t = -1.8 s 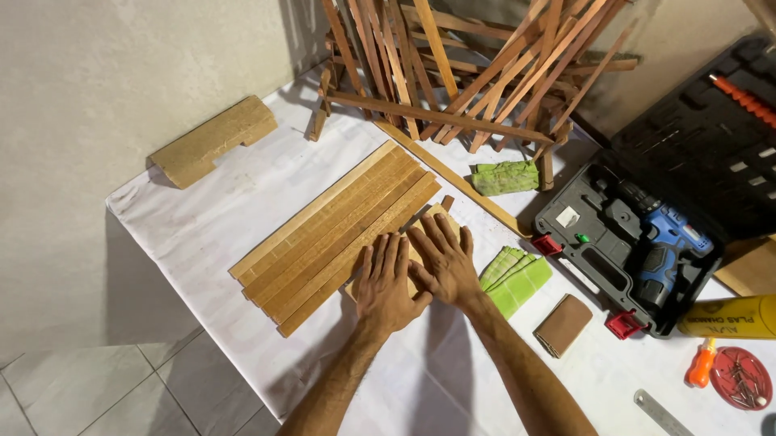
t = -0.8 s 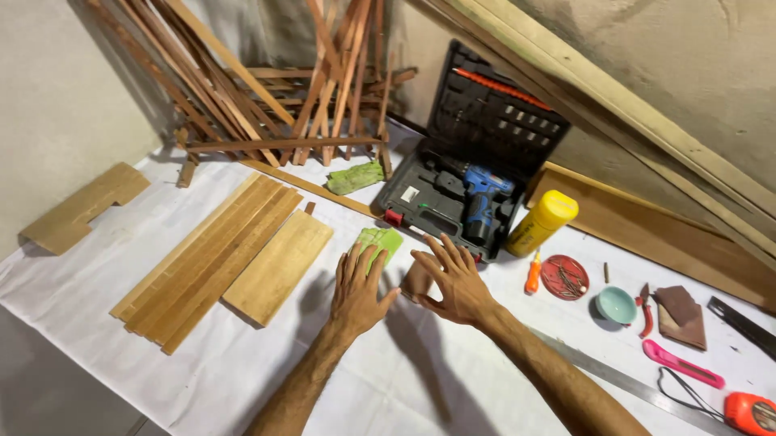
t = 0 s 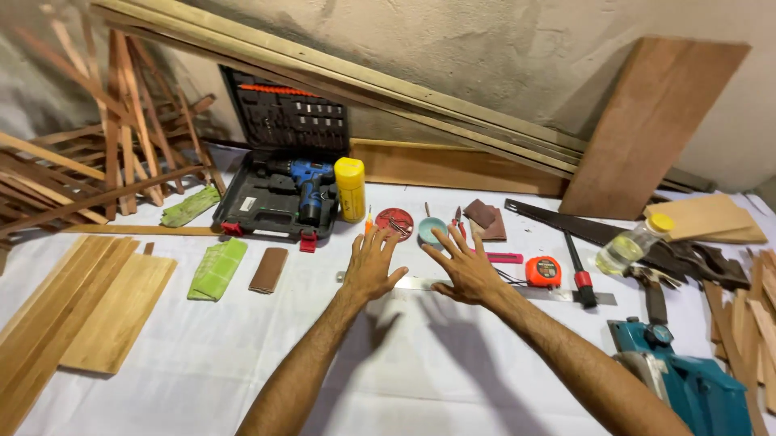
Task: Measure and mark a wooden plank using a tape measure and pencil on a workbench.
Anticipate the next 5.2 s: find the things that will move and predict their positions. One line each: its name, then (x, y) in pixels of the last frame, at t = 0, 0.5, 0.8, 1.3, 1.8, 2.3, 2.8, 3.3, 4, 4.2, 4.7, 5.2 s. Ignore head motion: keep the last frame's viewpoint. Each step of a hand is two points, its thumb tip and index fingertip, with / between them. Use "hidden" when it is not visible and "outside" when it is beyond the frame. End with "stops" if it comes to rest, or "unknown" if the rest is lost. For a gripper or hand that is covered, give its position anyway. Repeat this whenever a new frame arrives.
pale wooden plank: (696, 217) (696, 217) (696, 217) (696, 217) (696, 217) (696, 217) (692, 217) (691, 216) (702, 212) (706, 206) (717, 199) (726, 198)
left hand: (405, 271)/(397, 235) (481, 279)/(485, 240) (539, 294)/(552, 257) (696, 292)/(716, 263) (721, 254)/(727, 227) (696, 245)/(694, 206) (699, 245)/(700, 208) (699, 244)/(699, 210) (720, 227)/(700, 205) (722, 218)/(696, 205) (731, 209)/(698, 198) (738, 207)/(706, 198)
right hand: (433, 287)/(426, 245) (524, 289)/(519, 245) (581, 297)/(577, 252) (714, 294)/(706, 256) (757, 269)/(750, 237) (739, 240)/(729, 227) (739, 245)/(722, 209) (741, 248)/(718, 210) (751, 248)/(742, 193) (746, 242)/(758, 185) (753, 222)/(755, 201) (742, 223)/(736, 205)

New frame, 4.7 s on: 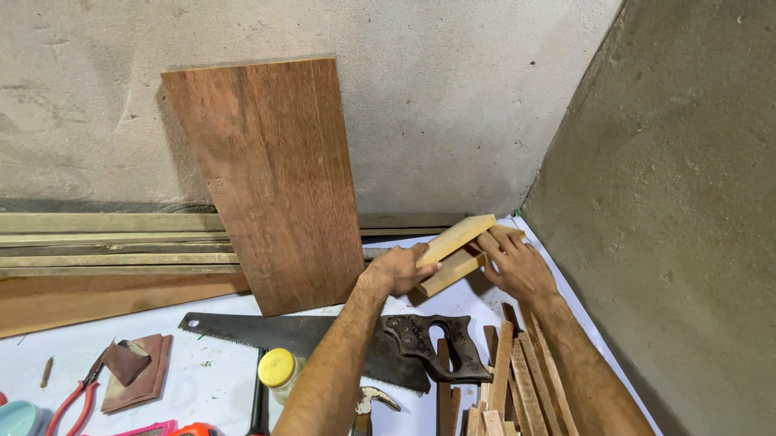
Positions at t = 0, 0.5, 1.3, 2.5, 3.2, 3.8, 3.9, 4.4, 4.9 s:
light wooden plank with a dark knot: (461, 265) (466, 263) (487, 278) (491, 253) (321, 285) outside outside outside outside
pale wooden plank: (446, 243) (453, 242) (457, 256) (436, 283) stops
left hand: (441, 265)/(423, 247) (446, 262)/(428, 248) (455, 284)/(435, 261) (447, 265)/(441, 250) (257, 300)/(257, 274) outside outside outside outside
right hand: (488, 265)/(485, 237) (486, 263)/(478, 240) (506, 275)/(489, 266) (514, 250)/(499, 241) (373, 286)/(358, 267) outside/(50, 433) outside outside outside

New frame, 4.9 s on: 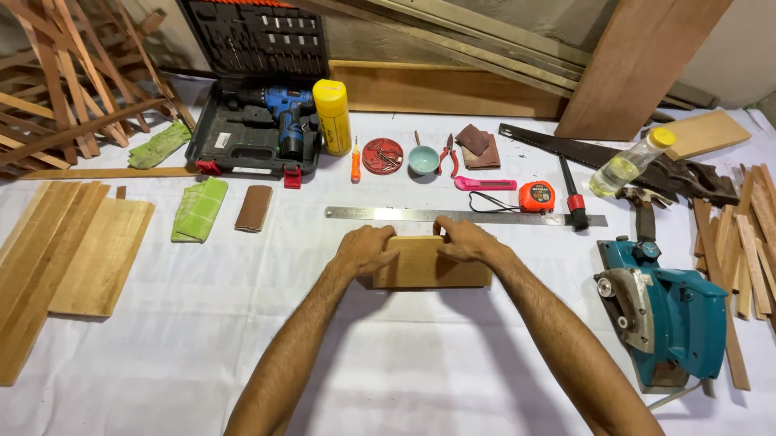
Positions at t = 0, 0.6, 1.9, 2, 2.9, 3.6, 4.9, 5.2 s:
teal electric planer: (661, 315) (661, 315) (661, 315) (661, 315) (651, 324) (550, 269) (415, 246) (427, 248)
left hand: (396, 249)/(391, 236) (394, 303)/(371, 228) (468, 278)/(466, 256) (506, 280)/(507, 260) (595, 279)/(590, 263) (429, 267)/(383, 238) (344, 231)/(336, 227) (361, 232)/(348, 227)
right hand: (440, 250)/(440, 234) (457, 262)/(460, 231) (569, 273)/(571, 254) (607, 275)/(611, 256) (684, 289)/(676, 270) (563, 253)/(549, 235) (404, 228)/(396, 215) (420, 234)/(407, 221)

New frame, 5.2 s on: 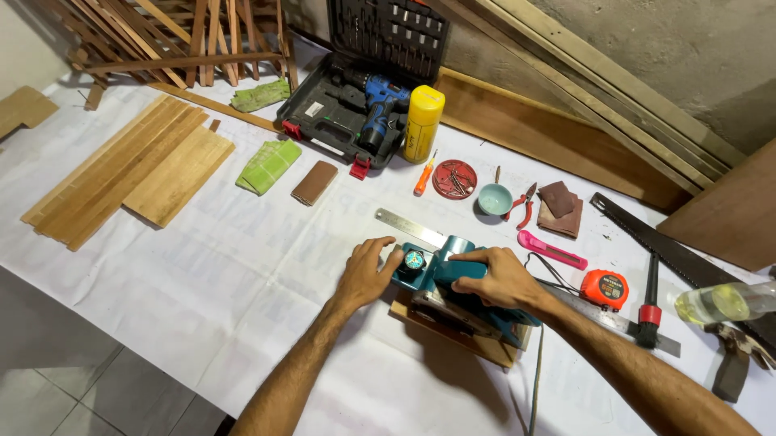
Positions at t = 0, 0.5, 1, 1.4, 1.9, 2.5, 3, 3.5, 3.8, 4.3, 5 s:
light wooden plank with a dark knot: (455, 331) (455, 331) (455, 331) (455, 331) (440, 301) (409, 304) (421, 320) (433, 305) (452, 315) (443, 338) (406, 330)
teal electric planer: (463, 294) (608, 384) (582, 375) (538, 352) (493, 334) (416, 304) (400, 293) (524, 339) (597, 381) (599, 411) (519, 384)
left hand: (400, 254)/(392, 241) (572, 405)/(565, 339) (542, 392)/(536, 333) (500, 367)/(496, 313) (423, 280)/(401, 255) (346, 241)/(357, 240) (337, 235)/(348, 235) (398, 323)/(418, 254) (402, 323)/(425, 266) (388, 321)/(406, 291) (378, 321)/(372, 268)
right hand: (458, 286)/(451, 264) (613, 393)/(591, 350) (575, 379)/(557, 342) (532, 354)/(517, 320) (495, 336)/(485, 306) (414, 299)/(411, 274) (391, 288)/(392, 261) (523, 331)/(522, 301) (609, 373)/(600, 338) (617, 402)/(596, 362) (517, 371)/(506, 333)

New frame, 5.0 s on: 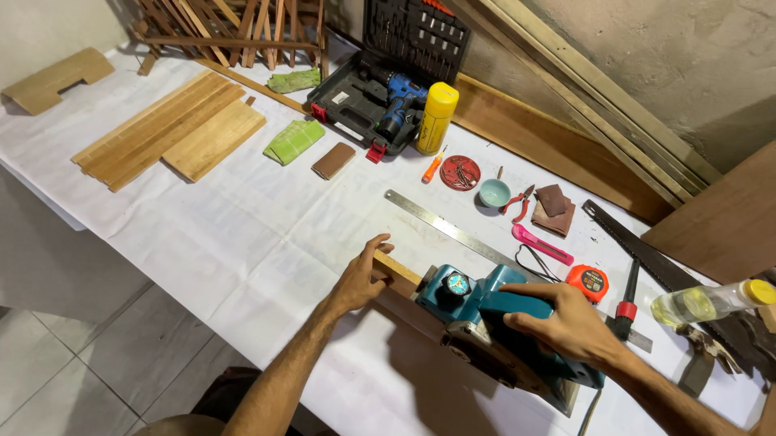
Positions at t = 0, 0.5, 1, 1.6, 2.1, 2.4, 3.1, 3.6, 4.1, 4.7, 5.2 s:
light wooden plank with a dark knot: (410, 291) (395, 280) (383, 285) (434, 292) (459, 287) stops
teal electric planer: (507, 329) (452, 300) (426, 277) (546, 354) (595, 376) (592, 364) (526, 308) (456, 260) (458, 266) (571, 352) (531, 324)
left hand: (385, 282)/(385, 234) (363, 271)/(387, 232) (375, 276)/(381, 257) (402, 251)/(421, 240) (440, 305)/(431, 240) (489, 331)/(484, 259) (507, 297)/(516, 265) (440, 253)/(455, 223) (436, 253)/(450, 225) (549, 345)/(558, 313) (506, 315)/(514, 285)
right hand: (507, 318)/(500, 292) (451, 287)/(448, 262) (422, 262)/(422, 239) (544, 342)/(544, 312) (594, 363)/(591, 338) (590, 353)/(583, 329) (518, 293)/(516, 273) (450, 245)/(452, 232) (448, 248)/(448, 233) (569, 351)/(565, 323) (523, 317)/(520, 292)

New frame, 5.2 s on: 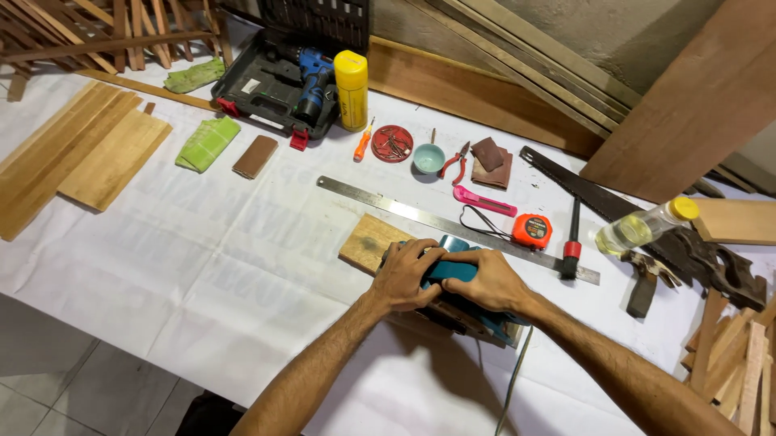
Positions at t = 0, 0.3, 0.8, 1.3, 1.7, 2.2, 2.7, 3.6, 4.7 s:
teal electric planer: (458, 291) (413, 268) (365, 245) (369, 247) (468, 303) (617, 384) (639, 388) (617, 384) (617, 384)
left hand: (437, 285)/(441, 252) (392, 265)/(396, 232) (340, 239)/(346, 207) (343, 240)/(351, 207) (448, 269)/(466, 242) (605, 328)/(638, 326) (632, 341)/(666, 339) (521, 308)/(538, 290) (360, 284)/(403, 226)
right hand: (449, 285)/(447, 259) (399, 261)/(400, 238) (342, 234)/(347, 214) (344, 236)/(349, 215) (456, 280)/(459, 248) (635, 355)/(641, 331) (665, 368)/(676, 347) (576, 347)/(613, 311) (410, 297)/(427, 234)

